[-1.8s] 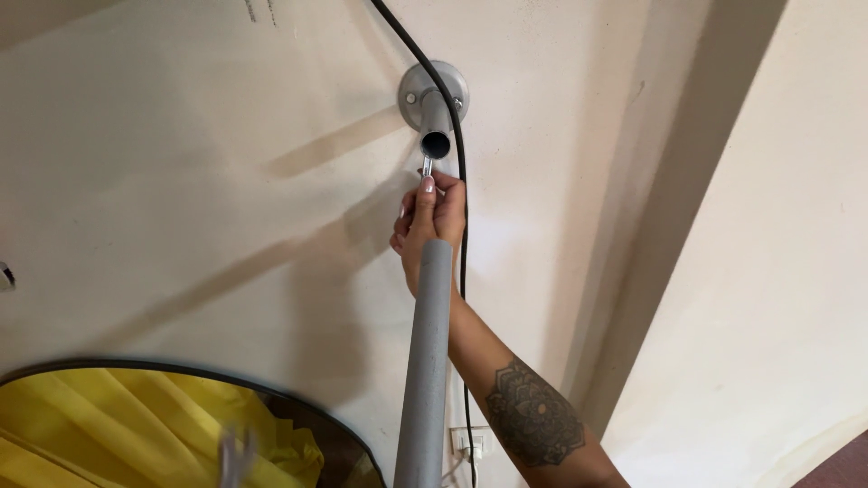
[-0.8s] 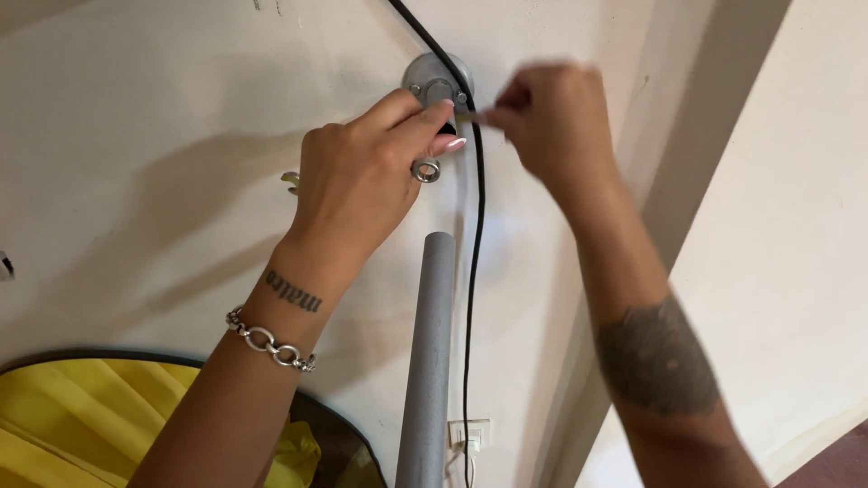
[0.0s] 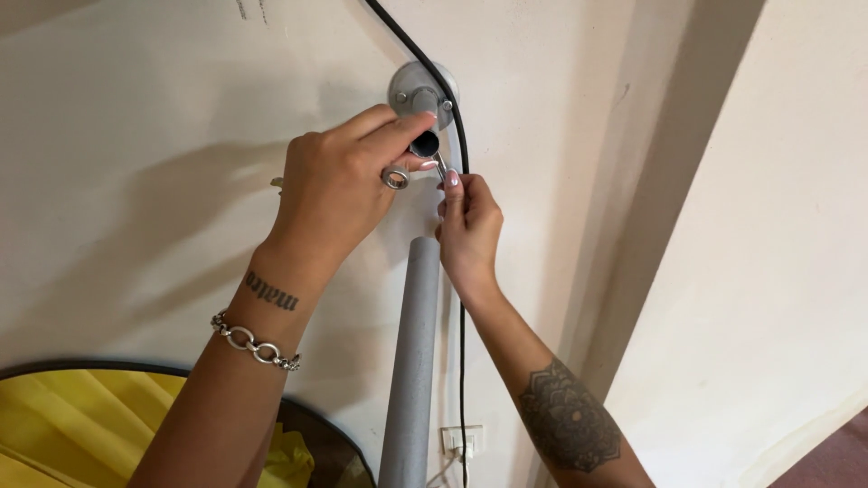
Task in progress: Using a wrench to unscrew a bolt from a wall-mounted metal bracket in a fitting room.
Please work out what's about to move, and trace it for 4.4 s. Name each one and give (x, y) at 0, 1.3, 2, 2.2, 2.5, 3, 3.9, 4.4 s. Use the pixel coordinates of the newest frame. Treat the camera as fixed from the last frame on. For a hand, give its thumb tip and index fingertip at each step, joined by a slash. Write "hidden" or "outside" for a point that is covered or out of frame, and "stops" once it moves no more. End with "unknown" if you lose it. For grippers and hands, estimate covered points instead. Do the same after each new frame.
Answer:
small silver wrench: (443, 172) (451, 165) (464, 101) (465, 119) (456, 125) (461, 161) (460, 114) (459, 120)
left hand: (414, 148)/(428, 119) (384, 136)/(427, 114) (359, 147)/(426, 130) (360, 145)/(425, 129) (369, 141)/(426, 128) (367, 145)/(428, 125) (359, 149)/(420, 126) (400, 124)/(420, 109)
right hand: (455, 173)/(445, 194) (460, 168)/(467, 196) (468, 103)/(498, 93) (468, 119)/(504, 120) (462, 119)/(504, 124) (471, 160)/(489, 187) (466, 114)/(503, 109) (468, 116)/(505, 121)

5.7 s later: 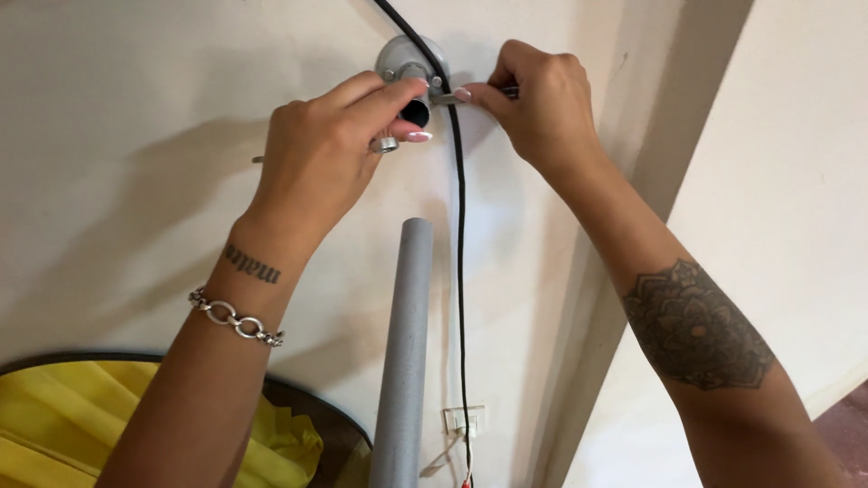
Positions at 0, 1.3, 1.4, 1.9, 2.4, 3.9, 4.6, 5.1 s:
small silver wrench: (454, 98) (399, 164) (398, 161) (460, 150) (468, 94) (436, 161) (471, 94) (469, 99)
silver combination wrench: (377, 145) (384, 141) (386, 142) (390, 140) (385, 138) (391, 140) stops
left hand: (351, 129)/(420, 93) (348, 137)/(421, 101) (348, 140)/(422, 102) (371, 122)/(419, 94) (375, 117)/(418, 93) (373, 133)/(417, 96) (399, 117)/(416, 93) (389, 117)/(416, 96)
right hand: (462, 90)/(505, 92) (394, 170)/(376, 187) (393, 167)/(375, 188) (462, 145)/(462, 163) (479, 97)/(495, 98) (440, 169)/(442, 182) (478, 89)/(503, 94) (473, 99)/(497, 116)

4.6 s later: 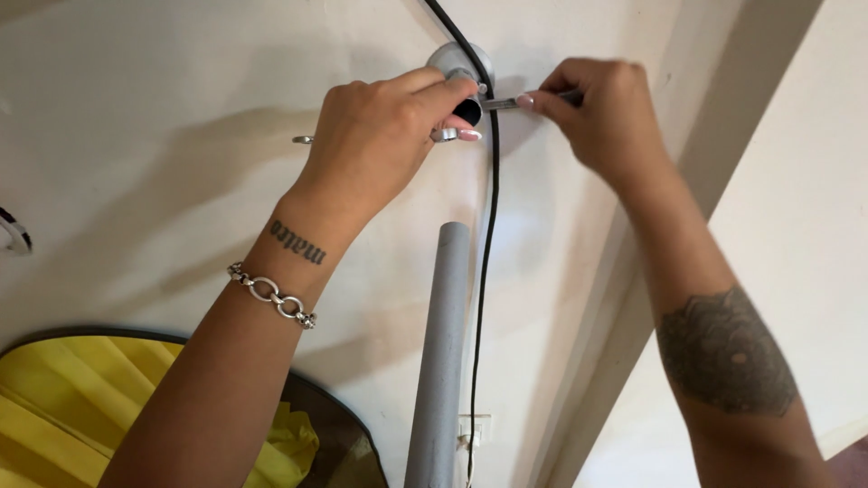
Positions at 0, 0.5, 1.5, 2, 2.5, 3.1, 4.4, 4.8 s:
small silver wrench: (513, 103) (510, 107) (435, 170) (507, 104) (493, 154) (450, 166) (499, 87) (488, 147)
left hand: (447, 119)/(467, 97) (437, 118)/(466, 100) (465, 126)/(467, 100) (462, 126)/(463, 103) (461, 124)/(469, 92) (466, 127)/(469, 96) (425, 114)/(464, 99) (423, 112)/(460, 97)
right hand: (520, 99)/(544, 104) (515, 108)/(536, 126) (435, 167)/(414, 188) (523, 105)/(542, 117) (504, 155)/(515, 167) (456, 177)/(437, 188) (505, 79)/(530, 82) (492, 155)/(507, 172)

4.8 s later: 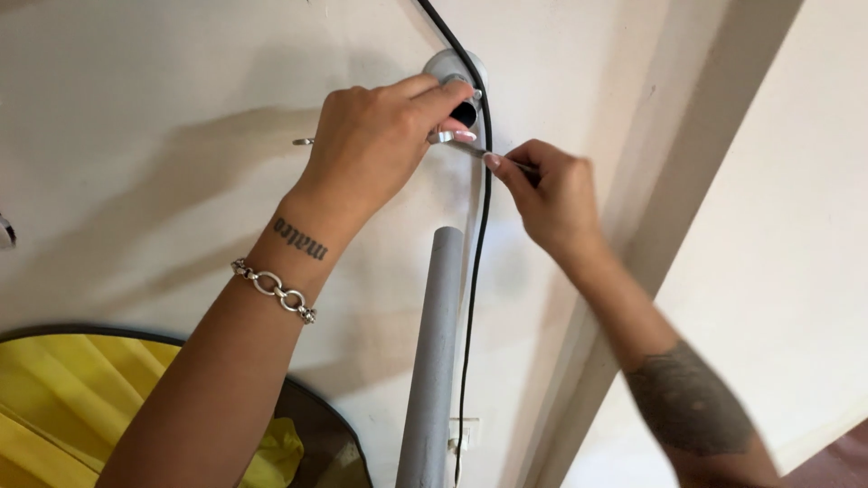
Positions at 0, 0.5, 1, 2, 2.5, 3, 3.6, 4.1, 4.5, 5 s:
small silver wrench: (483, 155) (430, 173) (421, 175) (424, 167) (501, 96) (503, 102) (500, 145) (459, 174) (451, 175) (498, 90)
silver combination wrench: (434, 138) (440, 142) (442, 140) (436, 141) (436, 126) (440, 119) (431, 116) (431, 112) (434, 101) (432, 103)
left hand: (421, 119)/(458, 105) (422, 125)/(462, 103) (414, 132)/(461, 103) (420, 130)/(472, 102) (423, 122)/(477, 109) (429, 120)/(475, 115) (467, 125)/(478, 113) (448, 128)/(477, 108) (457, 139)/(478, 108) (458, 146)/(476, 109)
right hand: (486, 162)/(501, 179) (429, 180)/(417, 205) (418, 176)/(402, 189) (407, 172)/(401, 196) (503, 95)/(533, 99) (508, 96)/(534, 105) (510, 146)/(519, 162) (455, 189)/(457, 202) (451, 184)/(452, 203) (503, 86)/(531, 85)

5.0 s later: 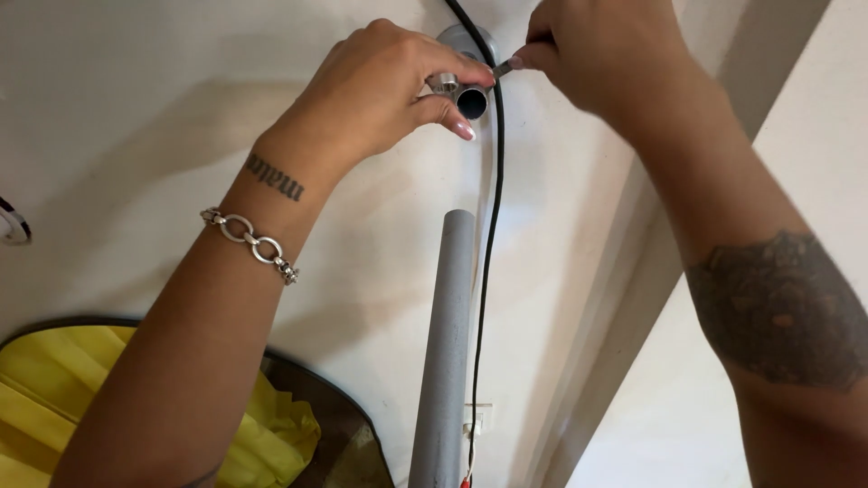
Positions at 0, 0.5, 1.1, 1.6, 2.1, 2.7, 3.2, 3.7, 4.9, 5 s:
small silver wrench: (507, 66) (494, 87) (486, 145) (473, 138) (461, 137) stops
silver combination wrench: (438, 83) (436, 80) (384, 162) (464, 170) (446, 164) (457, 163) (447, 166) (438, 165) (428, 149) (430, 151)
left hand: (466, 128)/(484, 87) (458, 123)/(483, 87) (427, 146)/(423, 137) (482, 161)/(475, 153) (459, 159)/(465, 159) (471, 155)/(471, 164) (471, 152)/(468, 159) (471, 152)/(470, 158) (470, 143)/(473, 145) (473, 141)/(474, 142)
right hand: (513, 62)/(543, 59) (502, 70)/(532, 94) (508, 178)/(493, 194) (483, 174)/(472, 176) (464, 174)/(452, 178) (478, 167)/(468, 171) (476, 171)/(467, 173) (470, 172)/(460, 172) (464, 178)/(458, 176) (467, 175)/(466, 175)

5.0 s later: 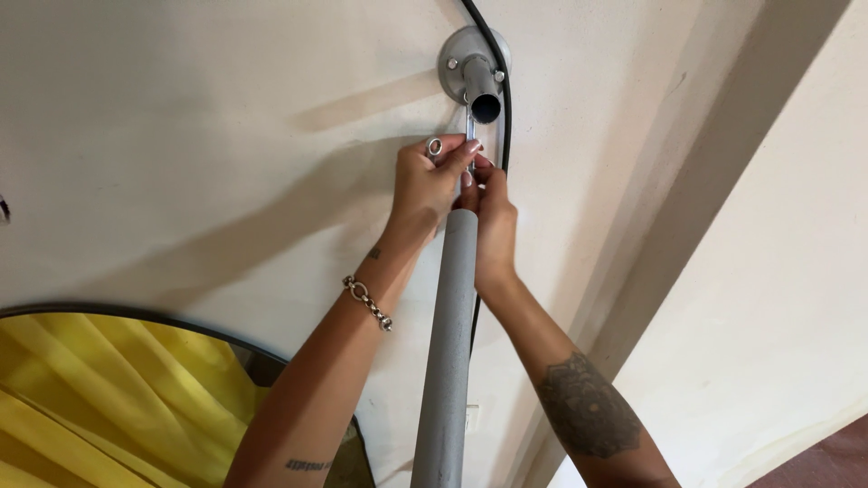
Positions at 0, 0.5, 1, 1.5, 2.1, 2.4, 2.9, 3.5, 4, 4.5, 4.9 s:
small silver wrench: (471, 134) (533, 73) (529, 105) (521, 102) (511, 119) (500, 133) (453, 160) (450, 131) (450, 131) (477, 148) (521, 97)
silver combination wrench: (434, 149) (445, 149) (419, 129) (419, 115) (433, 121) (430, 122) (429, 126) (426, 119) (427, 117) (440, 123) (439, 121)
left hand: (478, 141)/(478, 143) (490, 145)/(493, 136) (463, 128)/(456, 108) (465, 115)/(459, 96) (466, 120)/(463, 99) (462, 120)/(460, 96) (463, 121)/(459, 98) (460, 118)/(455, 110) (456, 117)/(453, 111) (473, 122)/(465, 114) (473, 122)/(466, 114)
right hand: (471, 175)/(469, 175) (536, 64)/(556, 64) (549, 95)/(560, 111) (538, 98)/(546, 107) (525, 124)/(532, 136) (517, 141)/(517, 156) (452, 180)/(456, 194) (432, 156)/(425, 168) (434, 154)/(429, 168) (477, 162)/(476, 165) (528, 95)/(538, 95)

